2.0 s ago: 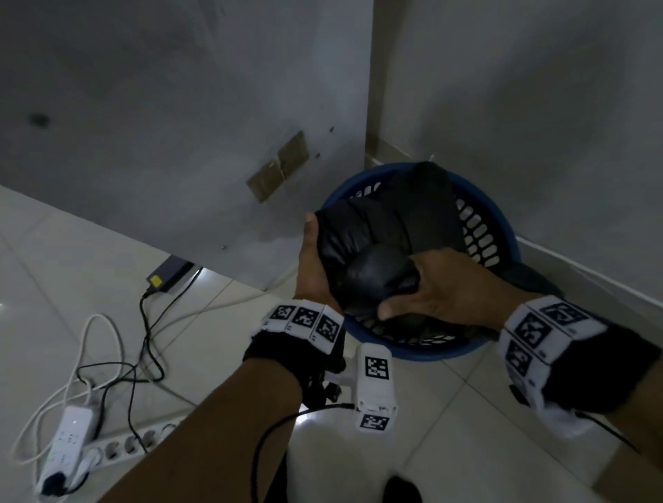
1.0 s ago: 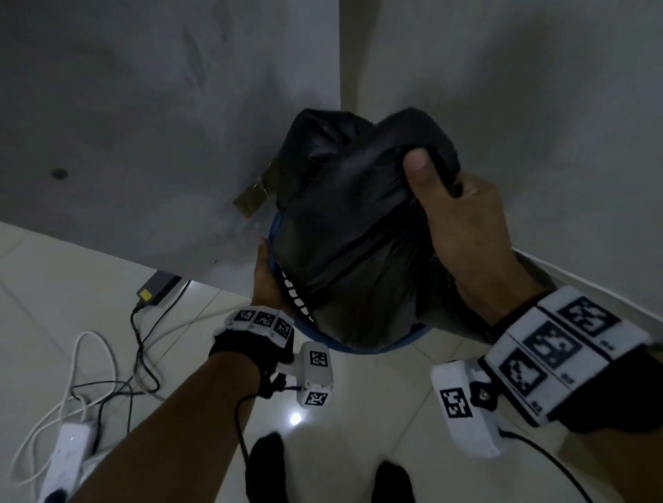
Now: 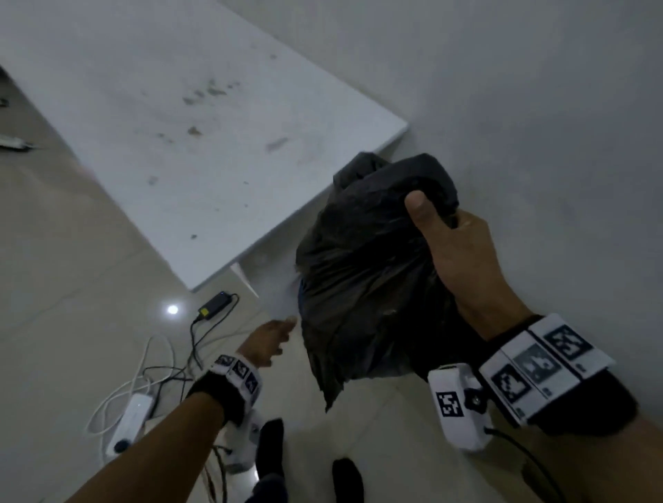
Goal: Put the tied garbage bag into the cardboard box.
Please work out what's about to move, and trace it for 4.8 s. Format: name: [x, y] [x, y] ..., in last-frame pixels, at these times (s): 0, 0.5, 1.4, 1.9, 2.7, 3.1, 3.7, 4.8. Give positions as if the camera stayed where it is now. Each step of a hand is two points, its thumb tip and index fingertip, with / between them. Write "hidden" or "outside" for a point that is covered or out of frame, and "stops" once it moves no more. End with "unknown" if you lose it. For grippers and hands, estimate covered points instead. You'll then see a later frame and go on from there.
filled black garbage bag: [375, 275] [164, 351] hidden hidden hidden hidden hidden [100, 71]
right hand: [415, 194]/[438, 237] outside/[8, 170] unknown

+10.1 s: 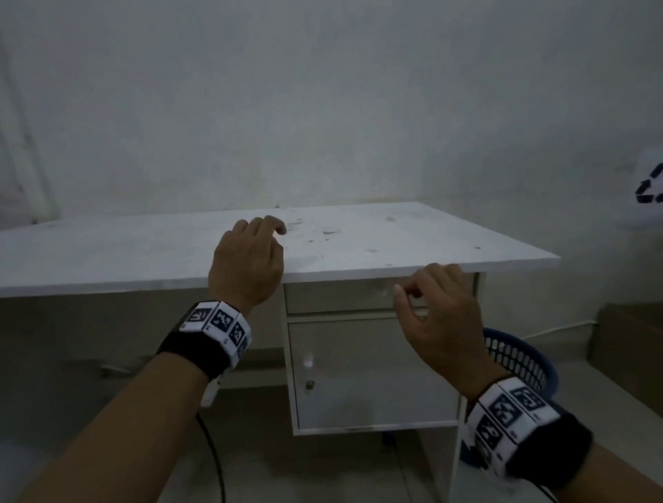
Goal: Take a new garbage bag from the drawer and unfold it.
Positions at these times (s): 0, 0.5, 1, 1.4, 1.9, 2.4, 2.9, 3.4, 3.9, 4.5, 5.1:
empty flat black garbage bag: hidden hidden [386, 306] [386, 306] [386, 306] [367, 301] [362, 306] [388, 287] outside [427, 466] [353, 376]
white desk drawer: [381, 295] [378, 294] [393, 322] [388, 334] [391, 346] [396, 348] [396, 348] [396, 348] [396, 348] [393, 321] [376, 293]
left hand: [269, 238]/[277, 233] [288, 237]/[278, 240] [301, 245]/[290, 248] [305, 252]/[295, 251] [300, 254]/[293, 245] [302, 258]/[296, 250] [302, 262]/[296, 248] [302, 282]/[298, 229] [312, 302]/[304, 237] [300, 267]/[300, 232] [301, 265]/[294, 237]
right hand: [398, 287]/[406, 297] [371, 286]/[386, 284] [387, 327]/[420, 356] [399, 321]/[424, 334] [387, 313]/[406, 316] [381, 289]/[419, 286] [394, 284]/[433, 311] [496, 223]/[470, 243] [414, 293]/[456, 339] [387, 322]/[413, 339] [365, 286]/[386, 293]

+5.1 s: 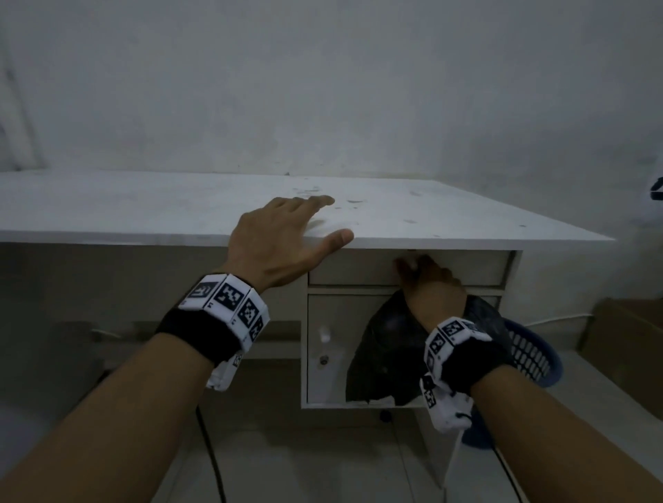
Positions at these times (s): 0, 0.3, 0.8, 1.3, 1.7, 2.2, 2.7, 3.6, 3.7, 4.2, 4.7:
empty flat black garbage bag: [404, 353] [403, 386] outside outside outside [284, 26] [309, 122] [302, 105] [307, 100] [301, 125] [295, 110]
left hand: [348, 229]/[332, 199] [346, 224]/[324, 199] [333, 107]/[309, 154] [229, 14]/[230, 53] [230, 53]/[243, 54] [243, 86]/[255, 123] [241, 191]/[241, 175] [262, 135]/[235, 162] [250, 128]/[251, 158] [254, 182]/[262, 184] [269, 154]/[265, 161]
right hand: [398, 260]/[415, 269] [397, 299]/[420, 333] [430, 80]/[483, 81] outside [280, 18]/[299, 56] [296, 103]/[297, 101] [286, 157]/[300, 180] [334, 157]/[343, 165] [334, 152]/[350, 166] [354, 174]/[368, 172] [320, 167]/[324, 170]

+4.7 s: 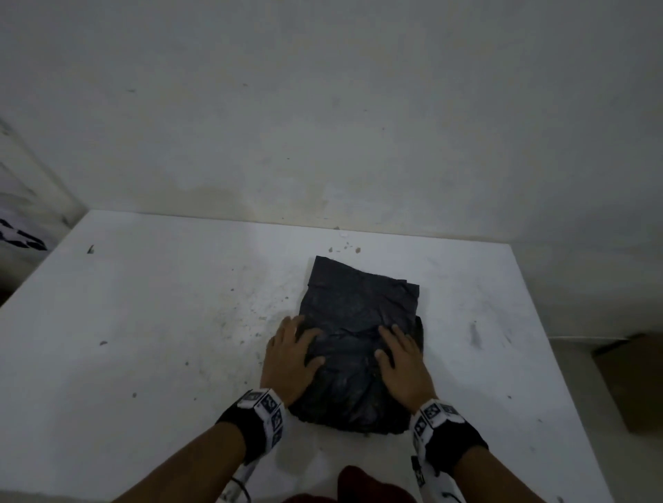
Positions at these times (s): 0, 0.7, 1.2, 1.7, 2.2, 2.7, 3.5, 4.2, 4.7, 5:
empty flat black garbage bag: [357, 344] [350, 338] [317, 328] [318, 332] [305, 346] [287, 329] [339, 343] [351, 332] [320, 338] [322, 341]
left hand: [325, 355]/[319, 333] [294, 329]/[298, 328] [236, 343]/[234, 338] [294, 347]/[283, 327] [336, 351]/[321, 333] [337, 327]/[326, 331] [235, 299]/[214, 299] [316, 288]/[321, 300] [214, 316]/[190, 319] [287, 333]/[281, 299]
right hand: [377, 352]/[380, 329] [368, 374]/[384, 337] [347, 360]/[353, 326] [357, 368]/[356, 340] [375, 336]/[373, 323] [343, 328]/[335, 342] [422, 338]/[433, 338] [349, 305]/[340, 308] [337, 358]/[339, 333] [346, 369]/[353, 335]

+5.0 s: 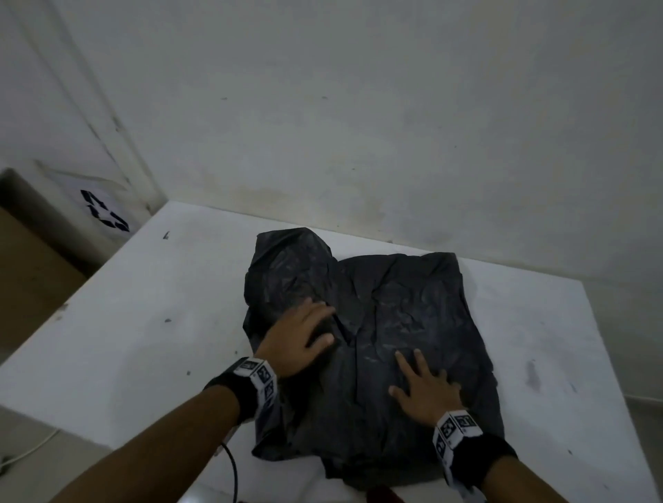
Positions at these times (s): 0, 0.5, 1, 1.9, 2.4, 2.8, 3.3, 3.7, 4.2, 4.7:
empty flat black garbage bag: [368, 353] [376, 357] [377, 349] [370, 353] [356, 348] [396, 332] [389, 342] [389, 334] [368, 347] [347, 354]
left hand: [337, 339]/[332, 305] [350, 389]/[350, 358] [384, 454]/[395, 403] [318, 264]/[283, 264] [287, 255]/[280, 237] [295, 244]/[279, 195] [262, 265]/[242, 283] [256, 240]/[271, 243] [367, 322]/[357, 285] [319, 335]/[322, 311]
right hand: [388, 386]/[398, 352] [420, 400]/[424, 366] [458, 410]/[470, 435] [396, 394]/[422, 368] [373, 428]/[373, 379] [449, 409]/[434, 375] [416, 361]/[401, 332] [386, 379]/[383, 357] [387, 376]/[382, 344] [464, 376]/[476, 346]

